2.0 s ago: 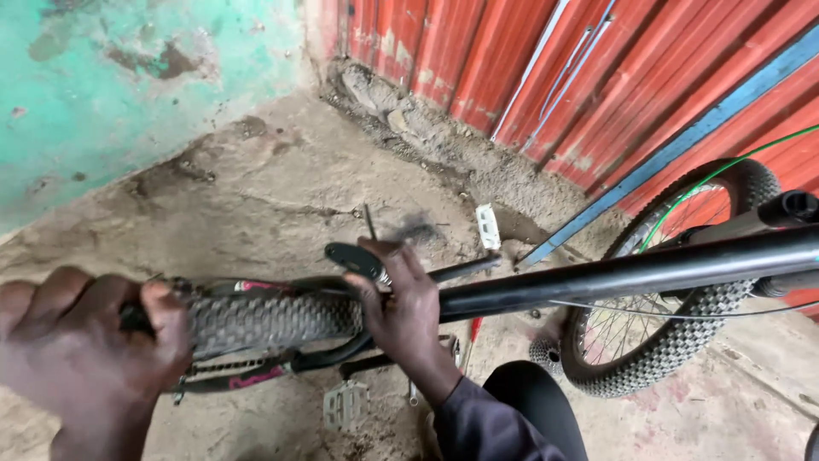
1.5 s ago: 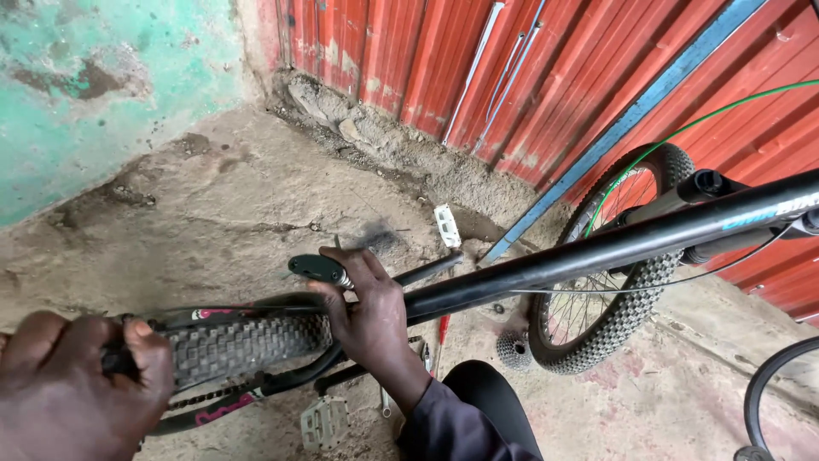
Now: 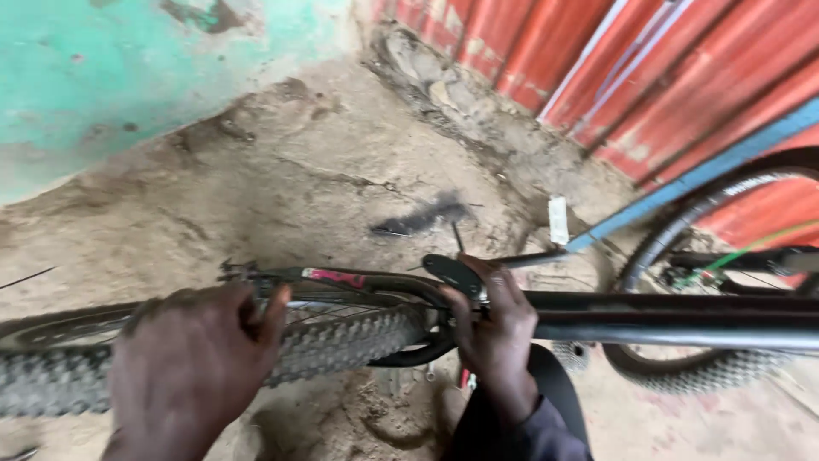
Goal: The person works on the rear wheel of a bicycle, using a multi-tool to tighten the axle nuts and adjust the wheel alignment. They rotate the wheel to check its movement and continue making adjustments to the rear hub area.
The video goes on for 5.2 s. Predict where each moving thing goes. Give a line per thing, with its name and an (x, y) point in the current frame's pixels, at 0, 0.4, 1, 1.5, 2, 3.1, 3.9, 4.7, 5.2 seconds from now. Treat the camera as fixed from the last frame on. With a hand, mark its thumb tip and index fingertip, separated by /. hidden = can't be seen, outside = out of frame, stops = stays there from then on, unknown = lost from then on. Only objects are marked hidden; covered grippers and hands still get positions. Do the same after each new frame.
black mountain bicycle: (493, 320) (502, 320) (480, 324) (474, 323) (474, 318) (483, 321) (488, 327) (497, 318) (492, 325)
black folding multi-tool: (453, 274) (454, 286) (462, 286) (476, 253) (427, 255) (407, 246) (392, 266) (374, 278) (364, 289)
left hand: (280, 294)/(225, 359) (304, 321)/(250, 373) (309, 295)/(298, 314) (318, 297)/(322, 305) (370, 308)/(366, 317) (380, 263)/(391, 256) (371, 287)/(372, 294) (351, 317)/(349, 314) (358, 336)/(350, 330)
right hand: (444, 291)/(463, 258) (447, 300)/(463, 267) (457, 303)/(467, 269) (471, 265)/(472, 241) (417, 272)/(440, 215) (413, 255)/(412, 228) (380, 272)/(387, 240) (362, 301)/(362, 265) (351, 318)/(362, 281)

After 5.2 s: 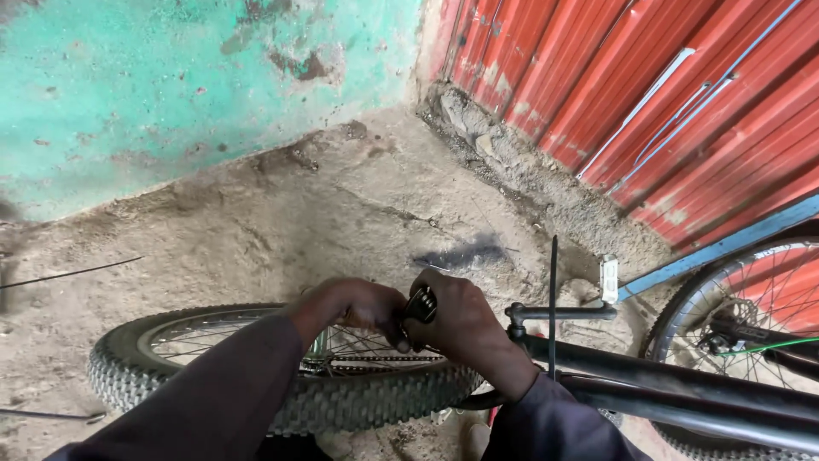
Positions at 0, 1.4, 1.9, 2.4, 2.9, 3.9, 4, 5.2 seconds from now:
black mountain bicycle: (531, 359) (522, 352) (516, 343) (522, 346) (520, 343) (532, 350) (533, 349) (514, 343)
black folding multi-tool: (420, 306) (408, 327) (384, 328) (397, 322) (397, 327) (416, 341) (417, 340) (408, 324)
left hand: (406, 349)/(398, 344) (359, 274)/(361, 284) (354, 271)/(354, 280) (362, 279)/(358, 289) (365, 299)/(371, 291) (394, 350)/(409, 319) (393, 350)/(409, 320) (399, 324)/(368, 328)
right hand: (406, 329)/(418, 299) (379, 325)/(389, 314) (376, 351)/(370, 302) (396, 350)/(382, 324) (393, 353)/(380, 325) (427, 310)/(414, 278) (420, 316)/(415, 274) (419, 351)/(401, 303)

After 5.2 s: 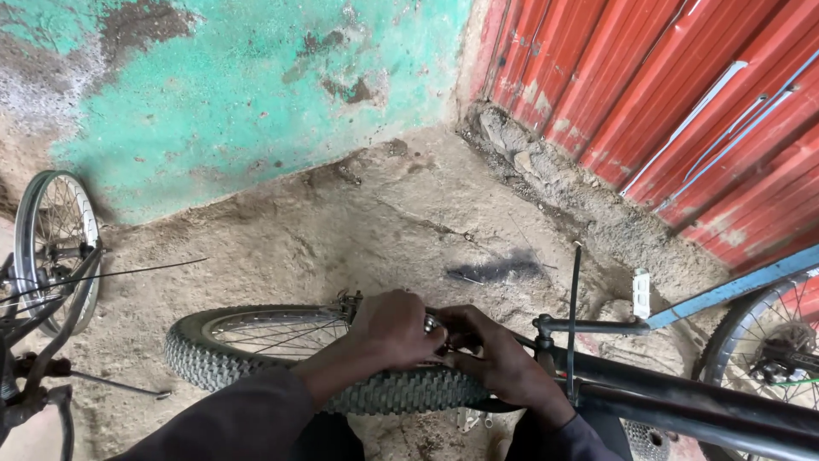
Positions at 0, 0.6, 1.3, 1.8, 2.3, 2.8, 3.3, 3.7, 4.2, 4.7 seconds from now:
black mountain bicycle: (546, 362) (550, 370) (531, 360) (521, 358) (533, 374) stops
black folding multi-tool: (442, 336) (453, 328) (510, 292) (501, 310) (498, 316) stops
left hand: (433, 336)/(404, 338) (409, 307)/(406, 318) (430, 316)/(418, 322) (438, 339)/(430, 340) (436, 345)/(418, 344) (427, 340)/(416, 344) (429, 341)/(417, 336) (424, 341)/(412, 352) (423, 346)/(418, 341) (425, 337)/(416, 342)
right hand: (451, 363)/(436, 316) (433, 343)/(431, 333) (545, 256)/(525, 267) (525, 276)/(514, 283) (521, 283)/(513, 287) (524, 280)/(511, 289) (519, 280)/(508, 287) stops

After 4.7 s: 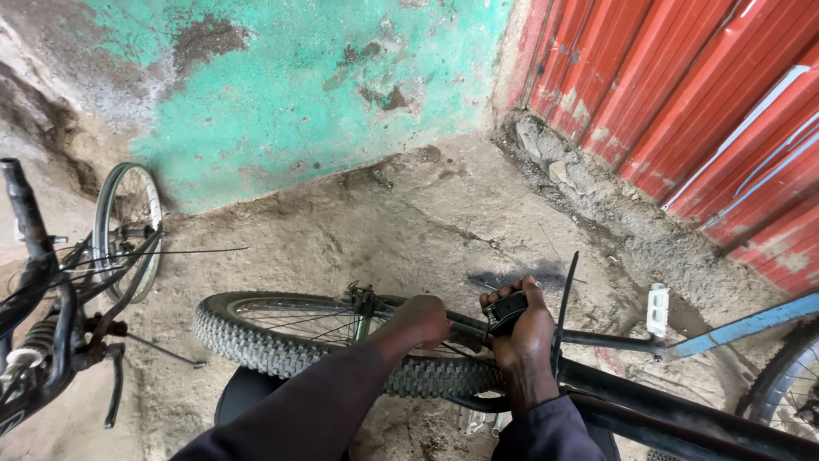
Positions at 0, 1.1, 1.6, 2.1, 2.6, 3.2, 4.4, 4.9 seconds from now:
black folding multi-tool: (507, 310) (503, 310) (502, 307) (490, 320) (482, 311) stops
left hand: (441, 330)/(431, 334) (442, 334)/(434, 335) (442, 328)/(439, 322) (443, 311)/(434, 311) (441, 332)/(430, 331) (441, 334)/(426, 337) (430, 341)/(423, 340) (448, 341)/(429, 343)
right hand: (531, 278)/(520, 285) (530, 278)/(517, 284) (528, 277)/(517, 281) (499, 276)/(487, 290) (461, 293)/(462, 293) (464, 292)/(465, 293) (471, 298)/(468, 298) (465, 294)/(468, 298)

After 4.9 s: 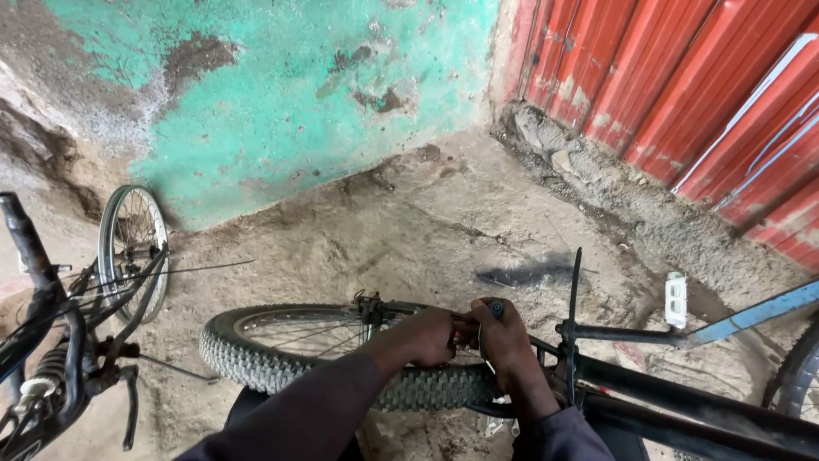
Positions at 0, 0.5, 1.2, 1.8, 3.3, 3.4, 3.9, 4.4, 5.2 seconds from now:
left hand: (459, 347)/(439, 351) (441, 342)/(435, 344) (456, 346)/(441, 348) (453, 351)/(438, 350) (450, 346)/(434, 358) (450, 344)/(430, 356) (454, 345)/(433, 353) (456, 334)/(439, 348) (459, 345)/(439, 353)

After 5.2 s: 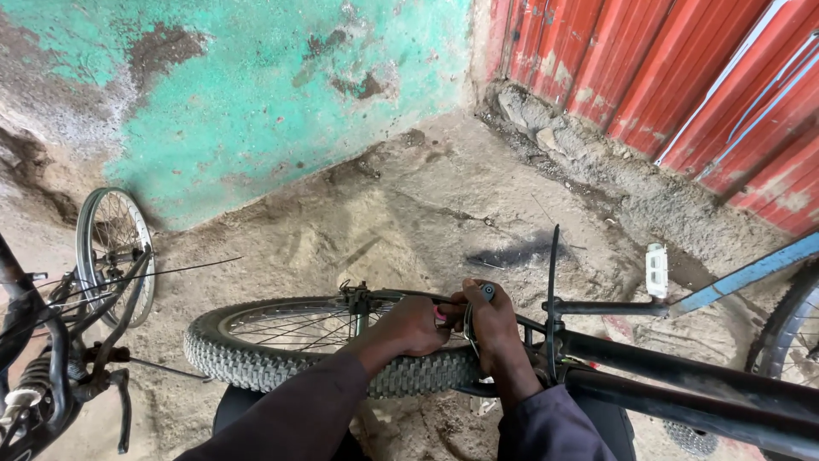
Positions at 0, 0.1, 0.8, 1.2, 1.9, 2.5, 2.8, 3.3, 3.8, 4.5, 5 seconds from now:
left hand: (448, 330)/(429, 339) (448, 331)/(427, 339) (434, 334)/(427, 337) (431, 335)/(427, 335) (437, 326)/(418, 340) (441, 336)/(423, 341) (440, 326)/(423, 342) (439, 327)/(422, 342) (442, 326)/(427, 338) (444, 335)/(436, 333) (436, 339)/(429, 335)

